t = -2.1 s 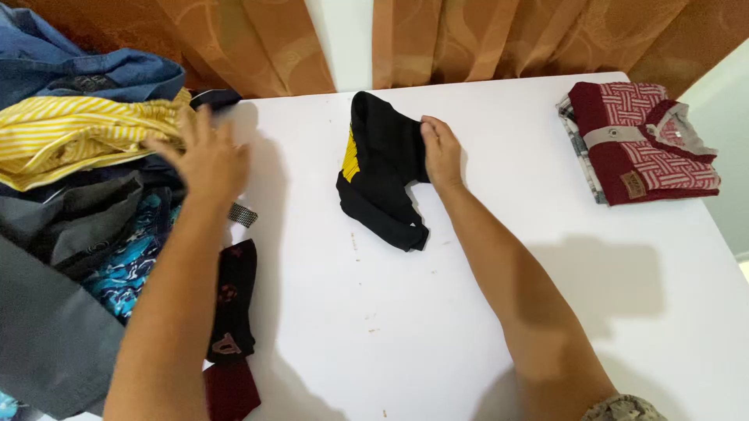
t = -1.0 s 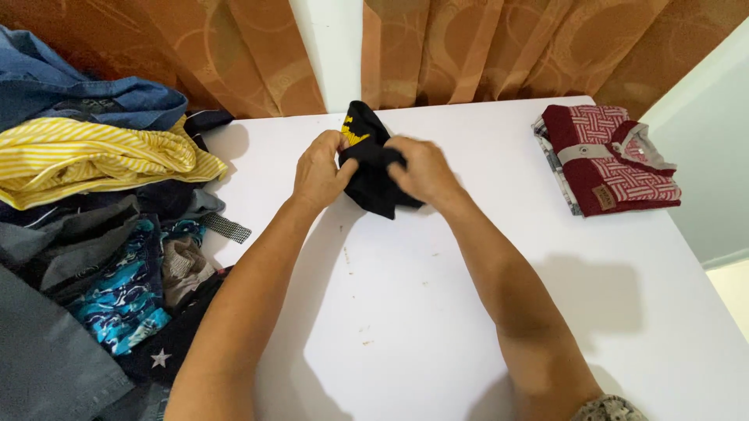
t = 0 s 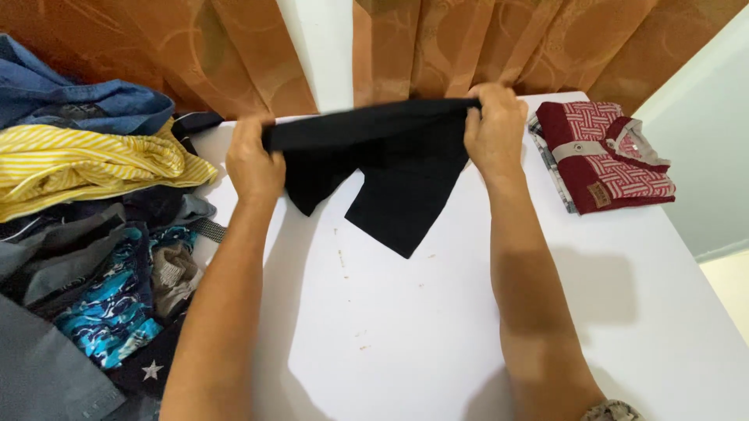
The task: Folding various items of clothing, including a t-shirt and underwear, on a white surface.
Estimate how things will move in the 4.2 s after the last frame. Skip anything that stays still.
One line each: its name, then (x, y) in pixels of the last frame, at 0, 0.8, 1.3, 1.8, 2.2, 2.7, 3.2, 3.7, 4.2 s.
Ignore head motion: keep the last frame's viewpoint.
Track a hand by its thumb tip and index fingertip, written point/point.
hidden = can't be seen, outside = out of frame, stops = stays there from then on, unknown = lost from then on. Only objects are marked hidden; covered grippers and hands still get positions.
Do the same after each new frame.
black t-shirt with yellow print: (377, 146) (372, 180) (371, 182) (370, 181) (370, 180) (369, 183) (374, 135) (372, 93) (380, 193)
left hand: (271, 143)/(270, 121) (287, 190)/(284, 178) (287, 192)/(284, 179) (292, 191)/(285, 180) (291, 191)/(284, 179) (293, 193)/(284, 182) (244, 119)/(238, 101) (215, 96)/(230, 58) (300, 235)/(299, 221)
right hand: (473, 110)/(468, 99) (446, 162)/(439, 158) (445, 164)/(438, 158) (444, 162)/(438, 155) (443, 163)/(438, 155) (447, 162)/(442, 156) (489, 102)/(483, 90) (539, 68)/(521, 57) (457, 182)/(458, 179)

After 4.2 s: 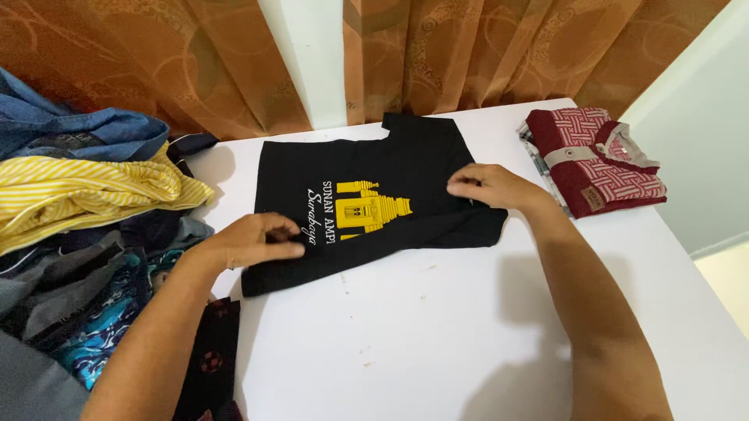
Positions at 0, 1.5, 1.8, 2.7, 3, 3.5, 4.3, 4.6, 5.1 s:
black t-shirt with yellow print: (374, 205) (365, 208) (363, 208) (373, 227) (376, 233) (385, 245) (382, 250) (379, 248) (375, 242)
left hand: (297, 252)/(295, 237) (259, 166)/(240, 134) (266, 228)/(258, 204) (284, 335)/(280, 307) (303, 236)/(293, 212) (329, 251)/(313, 213) (289, 208)/(270, 182) stops
right hand: (451, 191)/(451, 187) (461, 130)/(471, 108) (485, 219)/(515, 227) (515, 267)/(510, 246) (461, 191)/(466, 173) (458, 196)/(463, 172) (425, 178)/(436, 154) (407, 123)/(414, 118) (388, 131)/(393, 102)

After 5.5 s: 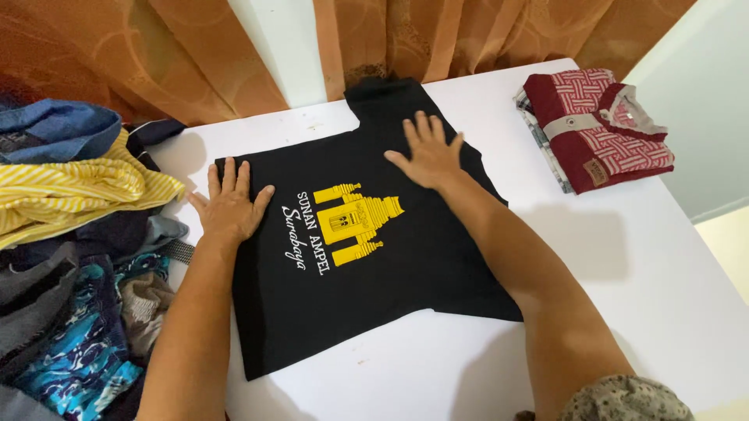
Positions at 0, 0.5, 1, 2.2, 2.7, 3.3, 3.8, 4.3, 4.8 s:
black t-shirt with yellow print: (367, 222) (373, 230) (372, 220) (350, 180) stops
left hand: (272, 190)/(244, 164) (325, 196)/(314, 165) (268, 181)/(244, 154) (220, 137)/(185, 113) (298, 187)/(272, 157) (226, 180)/(209, 172) (271, 222)/(257, 197) (285, 209)/(265, 181) (298, 196)/(279, 164)
right hand: (386, 158)/(405, 123) (359, 171)/(367, 139) (415, 141)/(434, 110) (441, 86)/(450, 62) (395, 151)/(409, 120) (442, 277)/(449, 266) (447, 235)/(450, 237) (418, 182)/(423, 146) (396, 167)/(406, 132)

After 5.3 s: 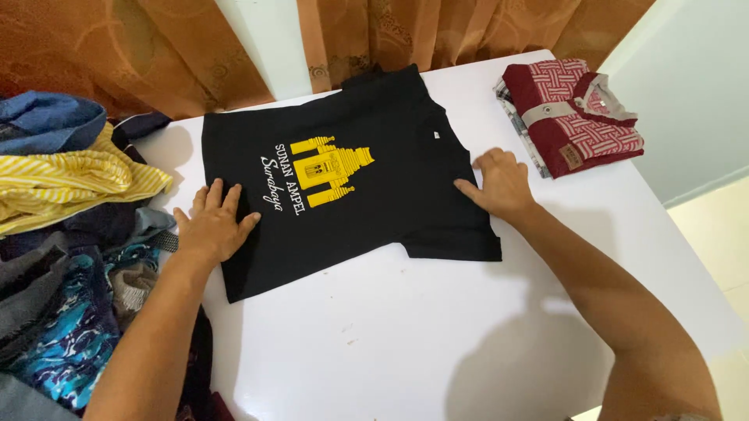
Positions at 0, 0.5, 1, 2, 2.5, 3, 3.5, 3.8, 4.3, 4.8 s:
black t-shirt with yellow print: (342, 175) (351, 178) (355, 194) (365, 205) (366, 209) stops
left hand: (257, 216)/(236, 186) (268, 293)/(262, 274) (269, 296)/(270, 264) (276, 325)/(274, 313) (288, 203)/(273, 171) (285, 211)/(262, 177) (295, 182)/(266, 154) (318, 174)/(310, 149) (270, 170)/(242, 146) (271, 172)/(242, 148)
right hand: (459, 187)/(478, 169) (470, 200)/(476, 178) (454, 191)/(456, 166) (471, 278)/(468, 268) (397, 169)/(405, 137) (396, 167)/(403, 133) (388, 171)/(400, 133) (341, 173)/(337, 146) (407, 136)/(428, 105) (359, 157)/(371, 123)

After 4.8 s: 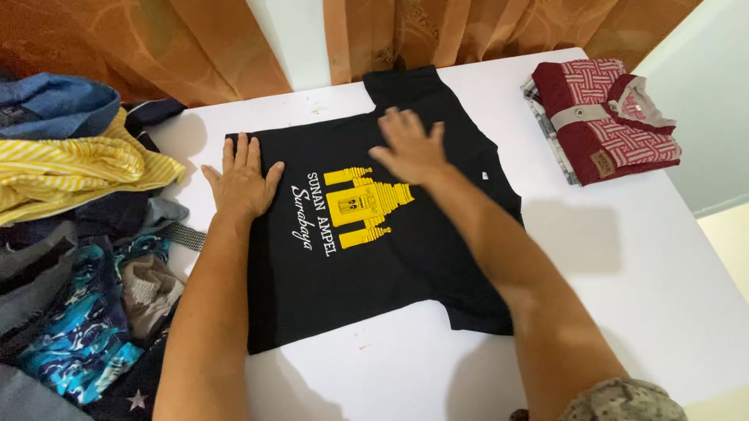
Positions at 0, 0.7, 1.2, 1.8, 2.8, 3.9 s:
black t-shirt with yellow print: (378, 208) (376, 204) (379, 205) (378, 203) (349, 22) (364, 169)
left hand: (281, 165)/(253, 139) (312, 173)/(288, 142) (240, 177)/(223, 172) (227, 165)/(224, 151) (86, 32)/(78, 10) (241, 234)/(240, 221)
right hand: (372, 152)/(384, 117) (368, 155)/(369, 125) (460, 128)/(480, 117) (484, 121)/(486, 99) unknown

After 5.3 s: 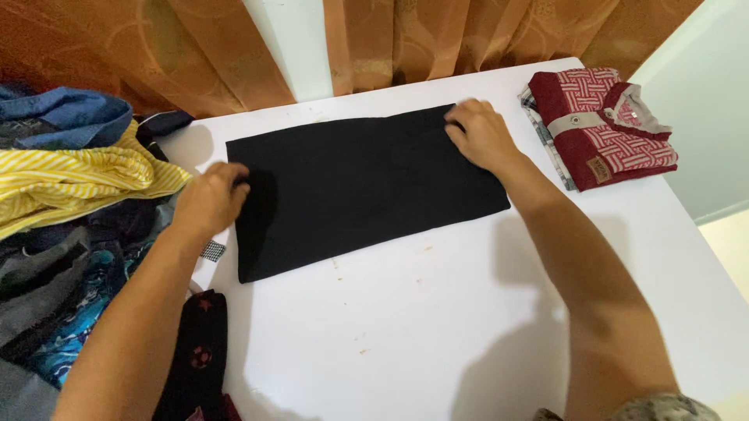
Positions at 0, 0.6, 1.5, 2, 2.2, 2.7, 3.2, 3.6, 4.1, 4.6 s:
black t-shirt with yellow print: (363, 187) (362, 195) (362, 192) (363, 192) (363, 189) (362, 192) (358, 192) (363, 194) (365, 207) (367, 206)
left hand: (248, 192)/(246, 176) (239, 159)/(242, 128) (244, 164)/(242, 147) (288, 176)/(279, 156) (294, 180)/(281, 151) (244, 161)/(244, 150) (234, 152)/(233, 142) (223, 152)/(225, 146) (240, 204)/(246, 198) (234, 202)/(241, 197)
right hand: (448, 132)/(448, 121) (438, 169)/(435, 167) (431, 75)/(428, 71) (407, 152)/(409, 122) (412, 155)/(422, 124) (420, 126)/(418, 110) (427, 93)/(432, 74) (486, 69)/(474, 60) (489, 150)/(481, 151) (494, 167)/(485, 166)

